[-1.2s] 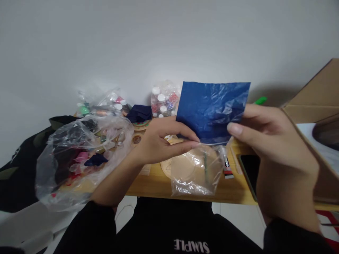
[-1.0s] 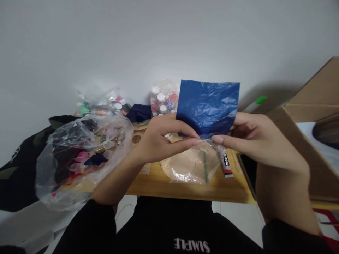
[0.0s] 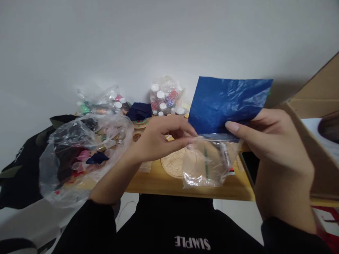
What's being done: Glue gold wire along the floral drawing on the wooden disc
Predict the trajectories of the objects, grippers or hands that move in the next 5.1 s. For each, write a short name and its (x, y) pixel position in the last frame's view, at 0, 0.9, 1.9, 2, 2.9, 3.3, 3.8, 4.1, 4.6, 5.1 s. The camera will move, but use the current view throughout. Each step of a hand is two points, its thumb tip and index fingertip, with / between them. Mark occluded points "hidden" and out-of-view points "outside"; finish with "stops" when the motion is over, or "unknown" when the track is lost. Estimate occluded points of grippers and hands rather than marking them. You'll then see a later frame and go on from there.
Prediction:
blue carbon paper sheet: (228, 106) (217, 112) (215, 118) (217, 119) (220, 127) (217, 133) (208, 137) (203, 152) (199, 163) (202, 158)
small clear zip bag: (209, 161) (197, 161) (201, 162) (201, 162) (199, 160) (199, 162) (190, 160) (186, 174) (183, 178) (186, 173)
left hand: (199, 141)/(197, 142) (197, 132)/(192, 133) (196, 135)/(195, 134) (196, 135)/(196, 134) (195, 139)/(197, 140) (196, 145)/(199, 146) (189, 139)/(190, 125) (182, 167)/(184, 155) (184, 171)/(187, 163) (183, 167)/(186, 156)
right hand: (223, 126)/(221, 121) (219, 130)/(216, 119) (231, 108)/(221, 112) (224, 111)/(218, 112) (214, 140)/(212, 133) (211, 144)/(211, 143) (201, 145)/(200, 141) (198, 156)/(200, 154) (196, 167)/(197, 164) (203, 158)/(202, 157)

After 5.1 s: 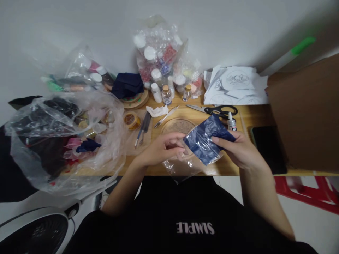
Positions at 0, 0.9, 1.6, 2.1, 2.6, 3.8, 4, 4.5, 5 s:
blue carbon paper sheet: (208, 140) (198, 152) (189, 155) (184, 157) (182, 158) (165, 159) (173, 164) (174, 172) (172, 160)
small clear zip bag: (189, 158) (189, 157) (185, 157) (183, 158) (182, 159) (161, 159) (170, 163) (171, 173) (173, 161)
left hand: (186, 152)/(189, 138) (184, 148)/(190, 146) (190, 142)/(193, 147) (191, 139)/(197, 145) (188, 139)/(194, 142) (141, 155)/(147, 144) (153, 168)/(158, 157) (167, 185)/(166, 170) (166, 172)/(163, 165)
right hand: (210, 140)/(208, 138) (205, 152)/(202, 156) (194, 158)/(194, 164) (184, 157)/(191, 165) (177, 155)/(188, 164) (171, 157)/(181, 165) (178, 165)/(187, 170) (178, 177)/(181, 175) (192, 164)/(189, 155)

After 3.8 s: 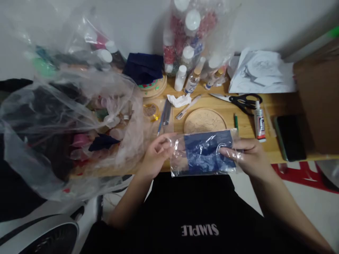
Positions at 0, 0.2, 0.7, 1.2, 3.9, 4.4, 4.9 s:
blue carbon paper sheet: (209, 152) (216, 157) (218, 166) (217, 154) outside hidden hidden
small clear zip bag: (204, 153) (211, 157) (215, 167) (217, 154) outside hidden hidden
spool of gold wire: (151, 113) (151, 113) (151, 113) (151, 113) (151, 113) (151, 113) (166, 122)
left hand: (181, 150)/(178, 138) (196, 163)/(192, 151) (213, 180)/(204, 164) (215, 167)/(201, 159) (213, 129)/(204, 128) (203, 132)/(199, 133) (160, 119)/(159, 111)
right hand: (220, 151)/(224, 158) (227, 158)/(228, 163) (231, 172)/(222, 169) (247, 156)/(230, 147) unknown

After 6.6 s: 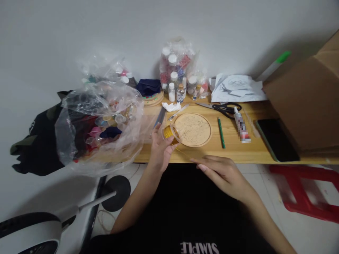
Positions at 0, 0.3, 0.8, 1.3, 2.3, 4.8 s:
spool of gold wire: (169, 133) (171, 139) (175, 139) (188, 166) (203, 162) (195, 139)
green pencil: (221, 133) (221, 133) (221, 133) (221, 133) (215, 123) (145, 119)
left hand: (174, 136)/(162, 125) (168, 134)/(169, 132) (169, 137)/(179, 133) (192, 171)/(202, 162) (208, 149)/(208, 151) (193, 123)/(200, 131)
right hand: (200, 165)/(192, 165) (218, 157)/(214, 155) (231, 130)/(226, 137) (232, 122)/(230, 129) (217, 118)/(214, 122) (183, 105)/(183, 106)

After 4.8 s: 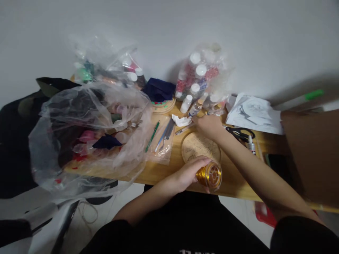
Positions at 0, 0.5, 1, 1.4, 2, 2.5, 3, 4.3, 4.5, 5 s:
spool of gold wire: (210, 176) (192, 175) (209, 179) (230, 175) (240, 170) (236, 166) (233, 163) stops
slim silver tool: (185, 128) (156, 139) (159, 136) stops
B-7000 glue tube: (252, 147) (252, 147) (252, 147) (252, 147) (252, 147) (252, 147) (253, 149) (216, 134) (220, 125) (231, 134)
small white glue cap: (250, 138) (250, 138) (250, 138) (250, 138) (250, 138) (250, 138) (249, 138) (196, 131) (199, 133) (207, 138)
left hand: (212, 159)/(215, 166) (190, 160)/(199, 165) (218, 173)/(215, 168) (239, 168)/(232, 157) (224, 170)/(222, 146) (210, 174)/(212, 137) (210, 173)/(211, 138) (210, 132)/(207, 130) (207, 124)/(201, 126) (212, 138)/(212, 136)
right hand: (196, 122)/(194, 121) (161, 125)/(158, 126) (232, 138)/(219, 133) (241, 166)/(234, 166) (245, 160)/(245, 167) (230, 151)/(226, 152) (246, 141)/(249, 141) (215, 133)/(218, 124) (247, 120)/(238, 121) (251, 119)/(236, 129)

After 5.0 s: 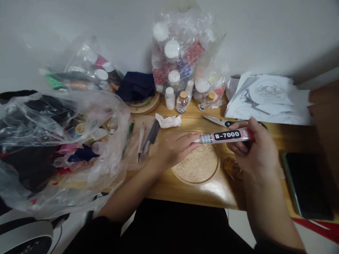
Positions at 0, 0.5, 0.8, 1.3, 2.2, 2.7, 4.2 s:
B-7000 glue tube: (227, 135) (230, 137) (230, 138) (235, 140) (228, 137) (233, 138) (285, 123)
small white glue cap: (197, 140) (198, 141) (197, 142) (199, 147) (197, 142) (198, 140) hidden
left hand: (201, 143)/(202, 139) (200, 142)/(202, 145) (199, 139)/(199, 150) (202, 141)/(196, 153) (201, 140)/(196, 148) (198, 138)/(197, 145) (197, 117)/(197, 116)
right hand: (252, 115)/(232, 129) (256, 114)/(235, 130) (259, 115)/(238, 131) (265, 114)/(239, 131) (253, 114)/(232, 130) (268, 114)/(239, 129) (310, 106)/(283, 124)

